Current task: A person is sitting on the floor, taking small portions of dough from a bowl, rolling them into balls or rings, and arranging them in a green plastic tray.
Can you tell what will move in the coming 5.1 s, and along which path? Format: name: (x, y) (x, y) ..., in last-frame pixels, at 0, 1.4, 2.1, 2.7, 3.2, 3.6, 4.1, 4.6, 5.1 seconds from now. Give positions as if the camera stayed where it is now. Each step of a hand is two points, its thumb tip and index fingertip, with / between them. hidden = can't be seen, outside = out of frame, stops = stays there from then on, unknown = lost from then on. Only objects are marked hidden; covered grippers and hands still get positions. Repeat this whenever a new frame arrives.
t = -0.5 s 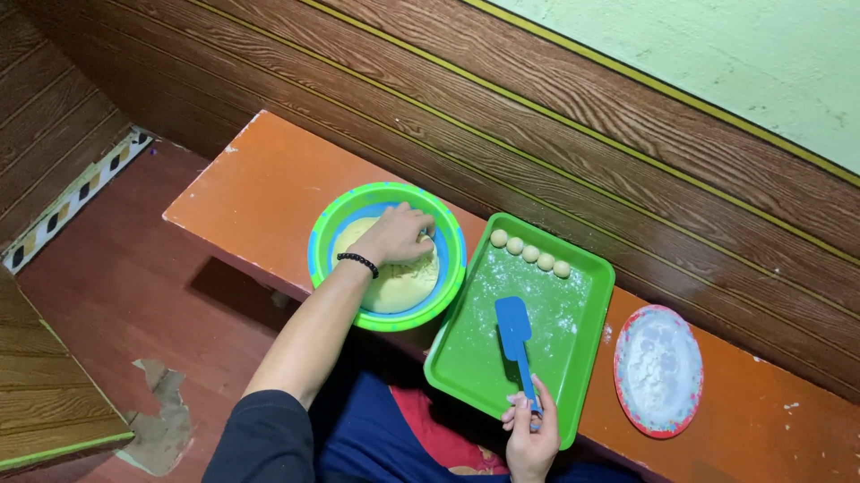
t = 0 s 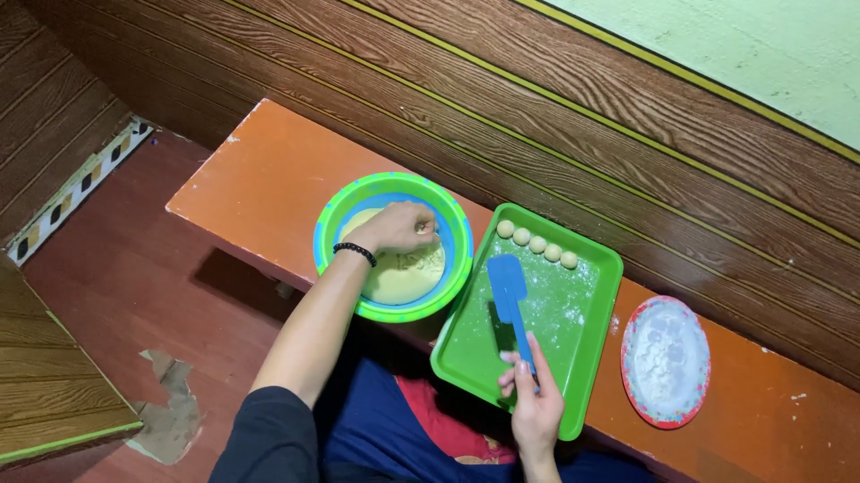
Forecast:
blue spatula: (512, 309) (437, 271) stops
small piece of pale dough: (426, 229) (390, 193) (454, 302) (407, 291) (405, 297) (363, 260) (423, 303) (487, 348) (552, 393)
left hand: (430, 239)/(419, 236) (396, 186)/(392, 177) (474, 328)/(473, 282) (435, 301)/(435, 279) (422, 299)/(429, 286) (373, 263)/(379, 248) (408, 268)/(408, 313) (560, 377)/(587, 341) (555, 391)/(555, 393)
right hand: (520, 369)/(533, 339) (449, 308)/(460, 276) (474, 312)/(474, 291) (433, 305)/(425, 283) (425, 302)/(418, 285) (443, 265)/(440, 254) (463, 295)/(457, 267) (548, 397)/(537, 377) (567, 406)/(567, 384)

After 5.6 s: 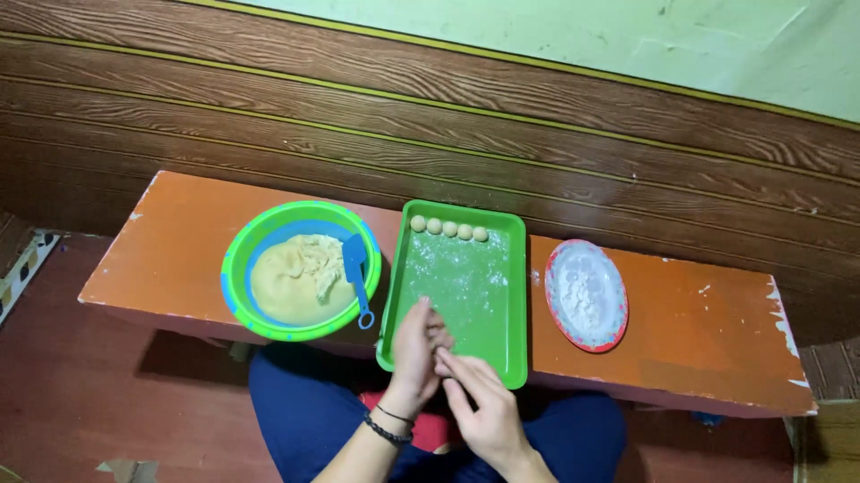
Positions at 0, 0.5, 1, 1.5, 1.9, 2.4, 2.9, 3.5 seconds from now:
small piece of pale dough: (395, 311) (313, 287) (269, 283) (271, 282) (342, 285) (442, 315) (468, 307) (468, 313)
left hand: (426, 297)/(432, 323) (303, 256)/(315, 251) (241, 254)/(258, 236) (226, 254)/(263, 228) (312, 251)/(346, 232) (423, 279)/(445, 250) (474, 311)/(469, 311) (469, 314)/(476, 317)
right hand: (451, 376)/(444, 350) (383, 293)/(375, 276) (314, 243)/(311, 242) (316, 244)/(314, 239) (353, 290)/(352, 281) (449, 322)/(449, 305) (481, 305)/(475, 299) (474, 307)/(460, 301)

